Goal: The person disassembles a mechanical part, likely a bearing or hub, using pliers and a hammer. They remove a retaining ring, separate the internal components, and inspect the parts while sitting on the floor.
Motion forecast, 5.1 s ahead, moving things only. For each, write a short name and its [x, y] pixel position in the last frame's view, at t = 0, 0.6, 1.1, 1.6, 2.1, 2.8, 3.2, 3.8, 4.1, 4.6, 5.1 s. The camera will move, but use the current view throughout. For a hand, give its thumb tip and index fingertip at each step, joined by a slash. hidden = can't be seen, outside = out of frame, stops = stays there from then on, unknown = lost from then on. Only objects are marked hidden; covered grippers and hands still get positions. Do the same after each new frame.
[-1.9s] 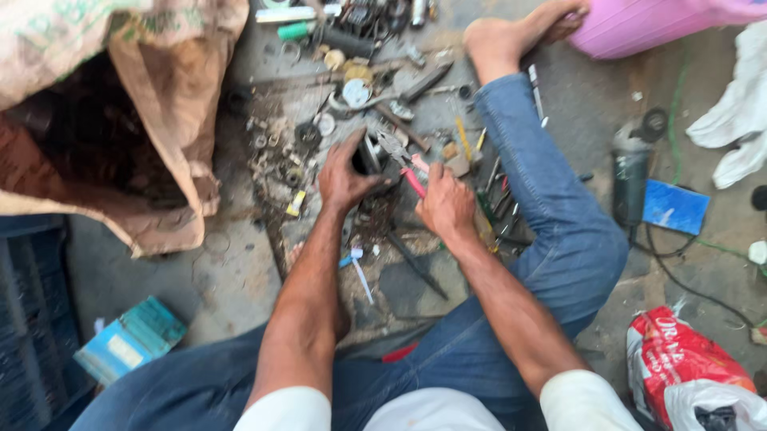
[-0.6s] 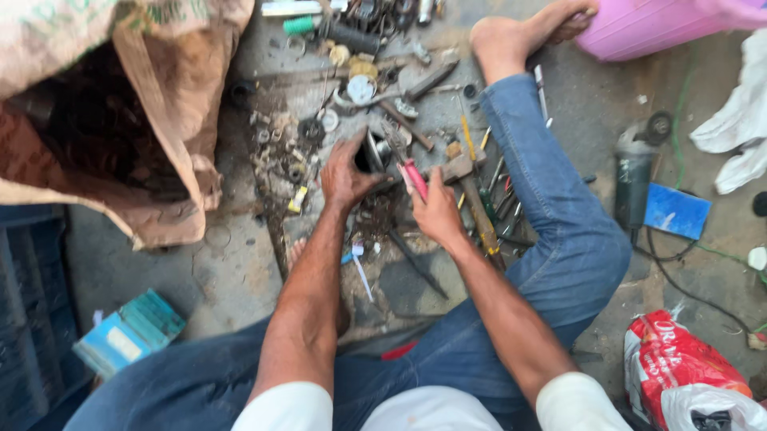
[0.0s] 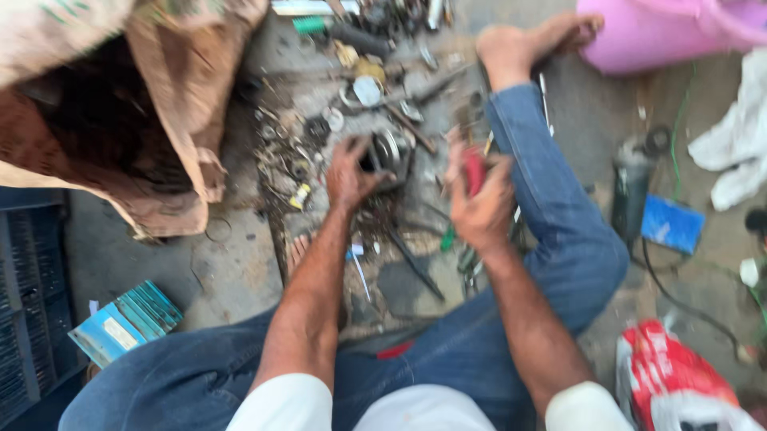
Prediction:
red and pink handled pliers: [467, 153] [516, 149] [530, 154] [431, 160] [483, 144] [459, 155] [462, 154] [469, 158] [461, 158] [440, 164] [436, 168]
round metal pulley with hub: [382, 153] [381, 151] [384, 157] [382, 150] [412, 113] [417, 92] [424, 93] [435, 91] [429, 95] [410, 102] [406, 106]
left hand: [391, 183]/[369, 136] [388, 186]/[373, 132] [386, 182]/[372, 126] [388, 176]/[375, 124] [400, 106]/[411, 87] [393, 78]/[427, 68] [412, 91]/[423, 70] [446, 113]/[422, 57] [426, 91]/[429, 54] [379, 77]/[415, 65] [380, 77]/[410, 70]
right hand: [450, 180]/[476, 165] [470, 182]/[489, 173] [467, 167]/[480, 155] [426, 195]/[435, 187] [463, 181]/[470, 161] [460, 188]/[457, 164] [458, 185]/[461, 163] [456, 186]/[473, 149] [448, 189]/[466, 159] [439, 199]/[454, 178] [424, 198]/[442, 188]

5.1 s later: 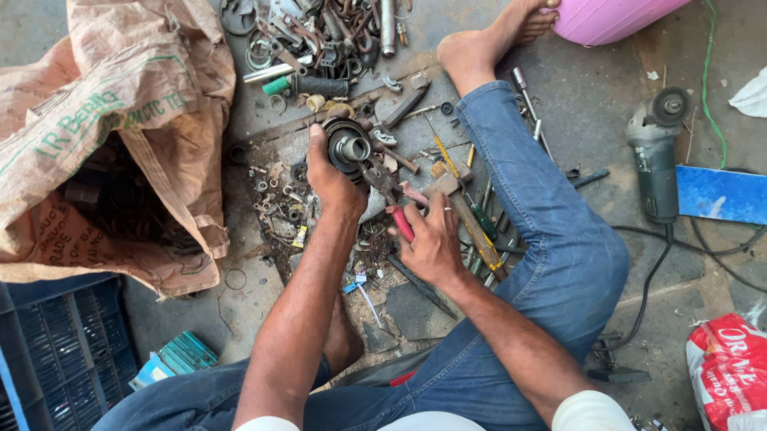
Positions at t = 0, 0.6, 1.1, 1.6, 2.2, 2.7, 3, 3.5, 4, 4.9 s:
red and pink handled pliers: [395, 198] [397, 197] [399, 199] [407, 194] [411, 191] [400, 193] [384, 208] [380, 205] [382, 200] [406, 200]
round metal pulley with hub: [346, 150] [350, 147] [351, 149] [352, 144] [354, 135] [351, 167] [347, 182] [346, 188] stops
left hand: [312, 131]/[344, 116] [316, 129]/[348, 117] [315, 123]/[364, 112] [322, 133]/[368, 112] [346, 142]/[351, 104] [361, 192]/[349, 149] [353, 200]/[338, 160] [369, 215]/[334, 162] [364, 217]/[340, 168] [363, 217]/[341, 172]
right hand: [391, 228]/[404, 216] [394, 236]/[406, 219] [394, 240]/[400, 219] [402, 236]/[400, 207] [402, 227]/[406, 217] [396, 229]/[401, 223] [384, 241]/[396, 235] [390, 238]/[395, 218] [407, 227]/[405, 200] [407, 223]/[418, 191]

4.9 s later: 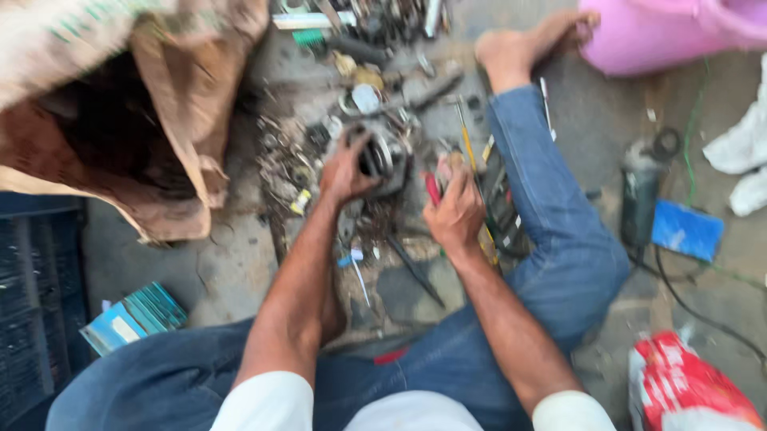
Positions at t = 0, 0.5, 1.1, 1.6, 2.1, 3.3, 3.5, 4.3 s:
red and pink handled pliers: [437, 177] [418, 183] [404, 174] [430, 183] [441, 173] [434, 182] [433, 185] [431, 208]
round metal pulley with hub: [376, 156] [374, 158] [374, 154] [380, 158] [374, 155] [393, 88] [395, 88] [425, 81]
left hand: [383, 188]/[371, 137] [384, 186]/[370, 133] [386, 183]/[369, 128] [384, 178]/[369, 127] [391, 177]/[369, 122] [351, 81]/[406, 72] [344, 72]/[415, 69] [353, 90]/[457, 4]
right hand: [431, 201]/[453, 170] [398, 216]/[422, 191] [411, 203]/[421, 181] [420, 196]/[440, 177] [428, 192]/[445, 185] [424, 210]/[447, 200] [427, 219]/[447, 204] [420, 231]/[439, 224]

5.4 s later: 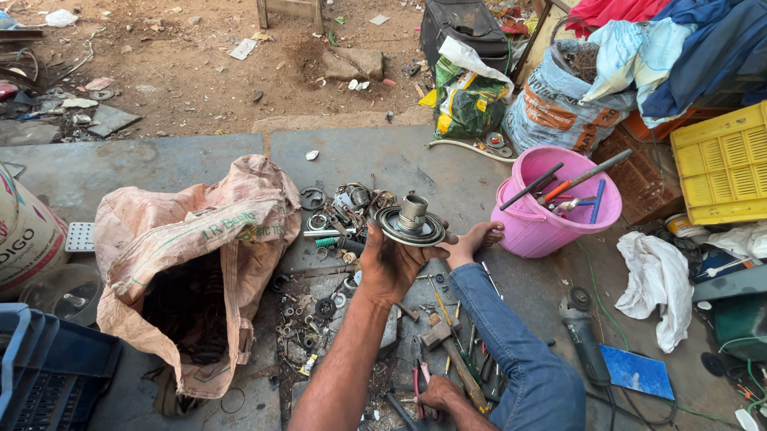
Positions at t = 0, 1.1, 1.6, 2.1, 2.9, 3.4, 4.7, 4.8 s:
round metal pulley with hub: [410, 224] [414, 221] [412, 220] [409, 219] [405, 222] [429, 217] [441, 230] [442, 231]
left hand: [365, 226]/[424, 208] [367, 221]/[430, 207] [367, 214]/[424, 181] [363, 208]/[420, 175] [361, 211]/[422, 179] [438, 254]/[426, 175] [463, 253]/[435, 193] [463, 253]/[435, 192]

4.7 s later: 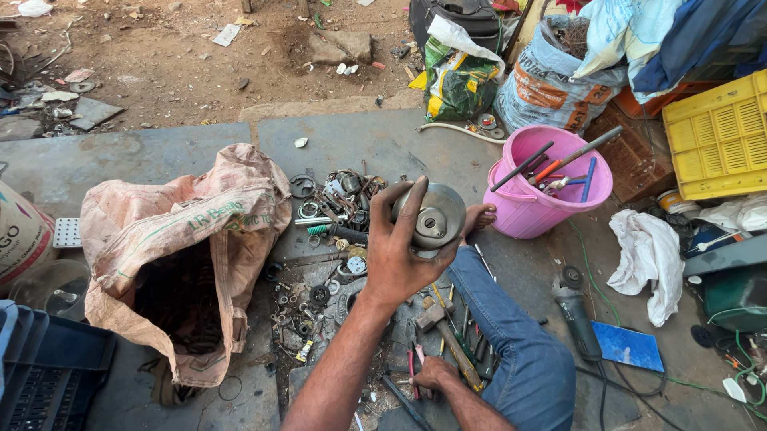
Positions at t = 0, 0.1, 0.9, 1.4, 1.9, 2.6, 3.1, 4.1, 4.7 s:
red and pink handled pliers: [415, 356] [415, 357] [413, 370] stops
round metal pulley with hub: [429, 217] [429, 218] [374, 243] [339, 304] [353, 321] [355, 325] [355, 325] [364, 328] [368, 324]
left hand: [453, 240]/[421, 179] [452, 240]/[421, 178] [350, 223]/[369, 227] [347, 292]/[324, 291] [354, 314]/[332, 310] [339, 311]/[325, 317] [332, 335]/[328, 325] [346, 313]/[349, 323] [345, 323]/[341, 315]
right hand: [412, 383]/[428, 380] [412, 384]/[429, 378] [409, 396]/[425, 396] [405, 404]/[424, 398] [406, 401]/[424, 396] [403, 400]/[424, 400] [408, 395]/[426, 401] [375, 334]/[378, 326] [393, 326]/[400, 328]

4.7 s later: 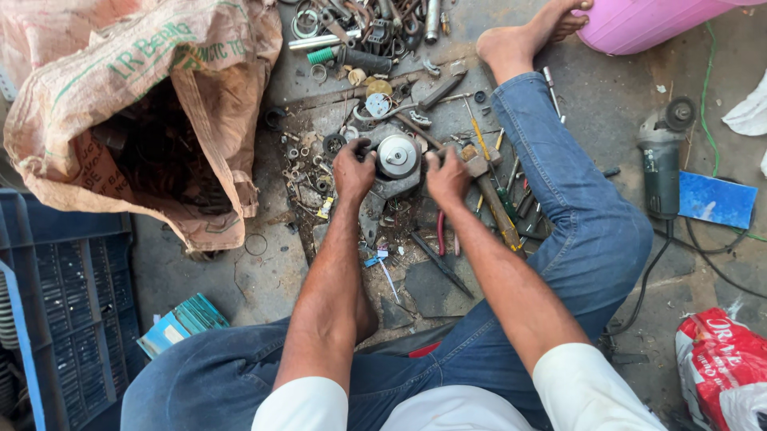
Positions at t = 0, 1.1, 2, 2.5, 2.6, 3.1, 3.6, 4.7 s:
rusty steel punch: [419, 132] [436, 135] [324, 132] [368, 108] [381, 110] [389, 115] [397, 120] [407, 126]
left hand: [372, 153]/[366, 142] [389, 134]/[385, 115] [329, 139]/[320, 134] [365, 101]/[365, 90] [381, 104]/[381, 90] [389, 112]/[391, 105] [398, 117]/[400, 106] [409, 135]/[409, 121]
right hand: [431, 156]/[440, 158] [457, 121]/[463, 107] [490, 192]/[496, 185] [488, 199]/[506, 193] [490, 198]/[507, 193] [491, 199]/[506, 193] [498, 199]/[509, 196] [505, 180]/[483, 185]

